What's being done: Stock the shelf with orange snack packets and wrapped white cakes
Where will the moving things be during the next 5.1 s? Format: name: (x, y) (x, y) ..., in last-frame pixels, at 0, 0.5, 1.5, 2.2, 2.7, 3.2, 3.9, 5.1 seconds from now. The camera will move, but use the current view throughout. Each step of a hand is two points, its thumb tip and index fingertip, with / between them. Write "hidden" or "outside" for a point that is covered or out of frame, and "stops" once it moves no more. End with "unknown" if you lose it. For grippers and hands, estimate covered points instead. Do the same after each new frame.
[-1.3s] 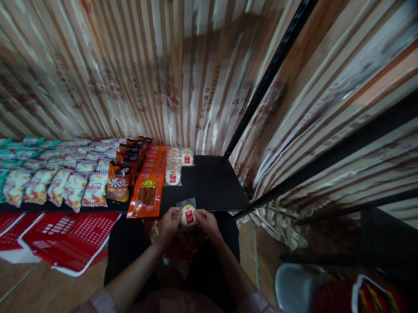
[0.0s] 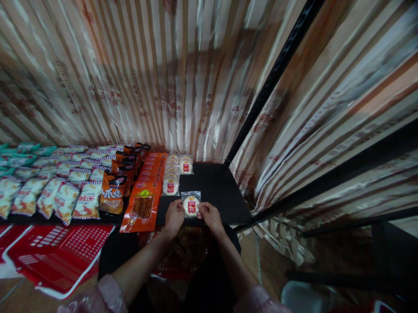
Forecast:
wrapped white cake with red label: (191, 205) (191, 200) (191, 185) (189, 177) (188, 172) stops
left hand: (181, 207)/(183, 202) (184, 205)/(186, 199) (191, 195)/(194, 188) (192, 187)/(194, 179) (192, 179)/(192, 178) (191, 178)/(192, 176) (192, 179)/(192, 176) (190, 200)/(192, 194)
right hand: (199, 204)/(198, 207) (198, 199)/(198, 200) (197, 185)/(197, 186) (196, 177)/(195, 178) (195, 174)/(194, 175) (195, 173)/(193, 173) (194, 172)/(193, 173) (194, 192)/(191, 190)

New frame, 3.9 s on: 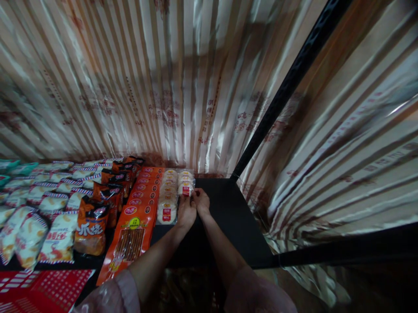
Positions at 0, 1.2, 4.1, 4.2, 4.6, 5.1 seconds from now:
left hand: (192, 202)/(191, 196) (189, 235)/(192, 224) (140, 300)/(147, 292) (140, 302)/(146, 293) (140, 301)/(147, 293) (143, 298)/(150, 286)
right hand: (194, 192)/(193, 192) (194, 219)/(190, 216) unknown

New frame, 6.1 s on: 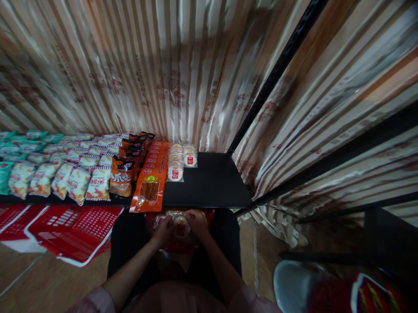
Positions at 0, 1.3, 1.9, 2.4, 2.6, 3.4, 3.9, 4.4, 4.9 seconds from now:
wrapped white cake with red label: (181, 228) (190, 207) (193, 198) (196, 191) (196, 189) (197, 181) (197, 175) (195, 171) (194, 166)
left hand: (175, 224)/(175, 225) (185, 204)/(186, 203) (187, 195)/(186, 194) (188, 191)/(188, 188) (187, 190)/(188, 186) (191, 186)/(192, 181) (192, 181)/(193, 176) (194, 179)/(195, 172) (195, 176)/(196, 168)
right hand: (187, 214)/(184, 217) (198, 205)/(196, 204) (200, 198)/(199, 196) (202, 192)/(201, 190) (203, 191)/(202, 190) (204, 182)/(202, 182) (203, 176)/(202, 176) (201, 172)/(200, 171) (199, 168)/(199, 168)

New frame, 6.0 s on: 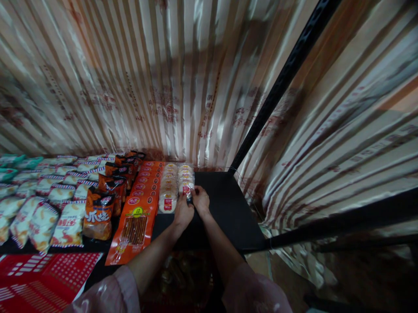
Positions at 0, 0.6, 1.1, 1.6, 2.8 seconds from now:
left hand: (189, 205)/(188, 195) (189, 205)/(189, 195) (189, 207)/(188, 194) (191, 209)/(191, 207) (174, 263)/(180, 257)
right hand: (193, 190)/(193, 189) (193, 191)/(193, 189) (194, 191)/(195, 188) (194, 203)/(192, 199) (180, 252)/(172, 248)

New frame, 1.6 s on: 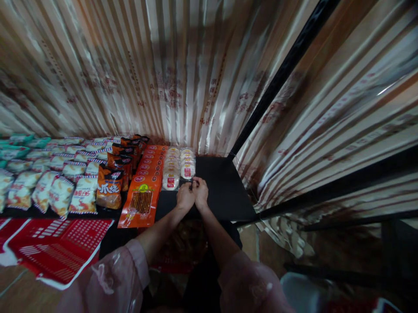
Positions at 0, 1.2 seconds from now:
left hand: (193, 186)/(193, 185) (177, 227)/(182, 224)
right hand: (196, 182)/(193, 179) (183, 219)/(176, 216)

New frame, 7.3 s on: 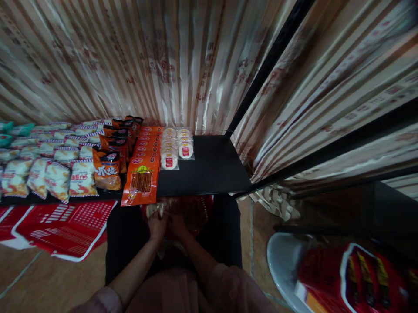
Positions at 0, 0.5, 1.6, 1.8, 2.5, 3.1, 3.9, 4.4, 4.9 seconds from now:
wrapped white cake with red label: hidden (160, 211) (174, 216) (175, 217) (179, 212) (184, 199) (188, 183) (189, 175) (190, 168)
right hand: (168, 218)/(161, 213) (168, 220)/(160, 214) (178, 217)/(177, 216) (178, 219)/(179, 218) (185, 215)/(182, 211) (191, 202)/(188, 196) (195, 186)/(194, 184) (197, 178)/(196, 176) (196, 171)/(196, 170)

